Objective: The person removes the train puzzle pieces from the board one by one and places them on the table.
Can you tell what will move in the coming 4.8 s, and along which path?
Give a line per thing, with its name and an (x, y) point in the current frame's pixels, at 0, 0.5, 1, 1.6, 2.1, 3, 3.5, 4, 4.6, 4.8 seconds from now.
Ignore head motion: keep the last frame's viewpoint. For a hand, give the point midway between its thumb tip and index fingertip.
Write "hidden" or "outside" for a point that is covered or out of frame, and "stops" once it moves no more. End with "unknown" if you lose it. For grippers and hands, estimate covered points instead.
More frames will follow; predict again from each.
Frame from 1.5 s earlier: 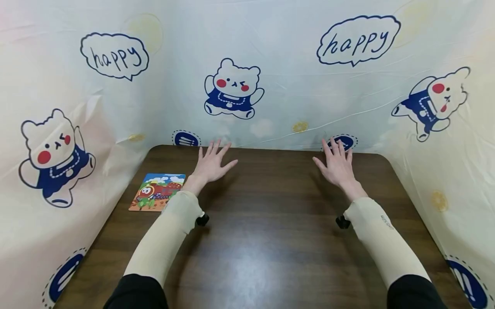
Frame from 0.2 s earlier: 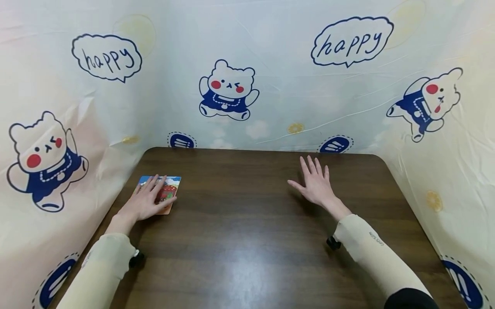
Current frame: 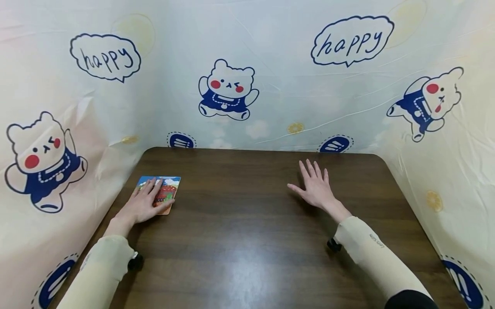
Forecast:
train puzzle board: (154, 195) (158, 196) (177, 194) (180, 193) hidden hidden (210, 189) (217, 187) (223, 187) (223, 187)
left hand: (160, 191) (166, 192) (184, 190) (167, 194) unknown
right hand: (288, 172) (280, 183) (278, 187) (274, 190) (263, 192) (251, 189) (237, 190) (230, 189) stops

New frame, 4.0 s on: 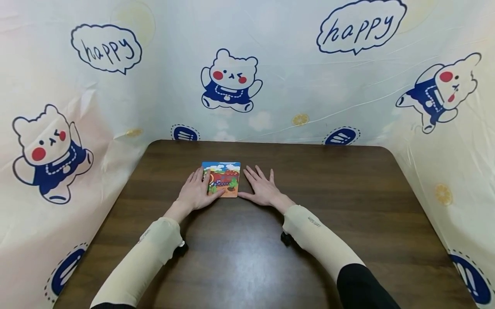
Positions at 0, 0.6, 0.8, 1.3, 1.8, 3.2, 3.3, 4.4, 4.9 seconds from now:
train puzzle board: (220, 179) (227, 180) (227, 179) (228, 180) (235, 180) (248, 179) stops
right hand: (233, 181) (234, 182) (235, 181) (235, 181) (243, 181) (257, 181) (258, 181) (256, 173) (256, 170)

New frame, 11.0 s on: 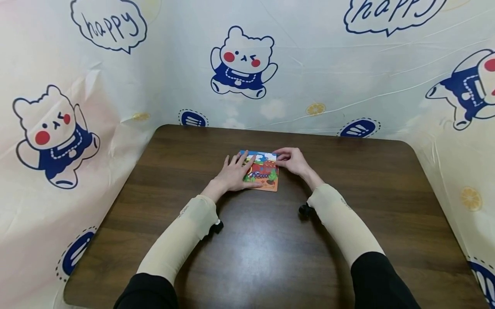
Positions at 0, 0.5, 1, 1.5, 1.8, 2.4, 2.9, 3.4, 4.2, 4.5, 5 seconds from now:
white and red puzzle piece: (271, 160) (271, 160) (271, 160) (271, 160) (271, 157) (272, 159) (273, 159) (286, 161) (310, 168) (314, 169) (328, 171)
right hand: (267, 157) (267, 157) (268, 154) (268, 154) (270, 152) (271, 154) (272, 154) (285, 156) (308, 163) (314, 164) (328, 165)

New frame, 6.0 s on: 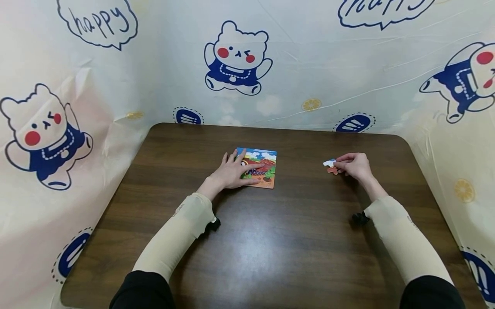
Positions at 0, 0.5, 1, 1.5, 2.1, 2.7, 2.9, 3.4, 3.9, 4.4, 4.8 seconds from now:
right hand: (328, 163) (326, 164) (325, 163) (317, 152) (269, 150) (257, 152) stops

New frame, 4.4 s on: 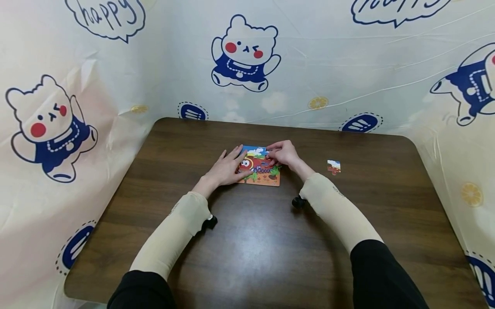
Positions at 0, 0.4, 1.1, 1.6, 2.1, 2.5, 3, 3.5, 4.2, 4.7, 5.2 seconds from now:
blue, white and green puzzle piece: (259, 152) (260, 151) (261, 151) (260, 152) (261, 152) (261, 152) (262, 153) (262, 151) (289, 147) (308, 161) (310, 164)
right hand: (260, 150) (260, 149) (260, 150) (261, 151) (261, 151) (261, 153) (262, 152) (264, 151) (292, 146) (311, 159) (311, 162)

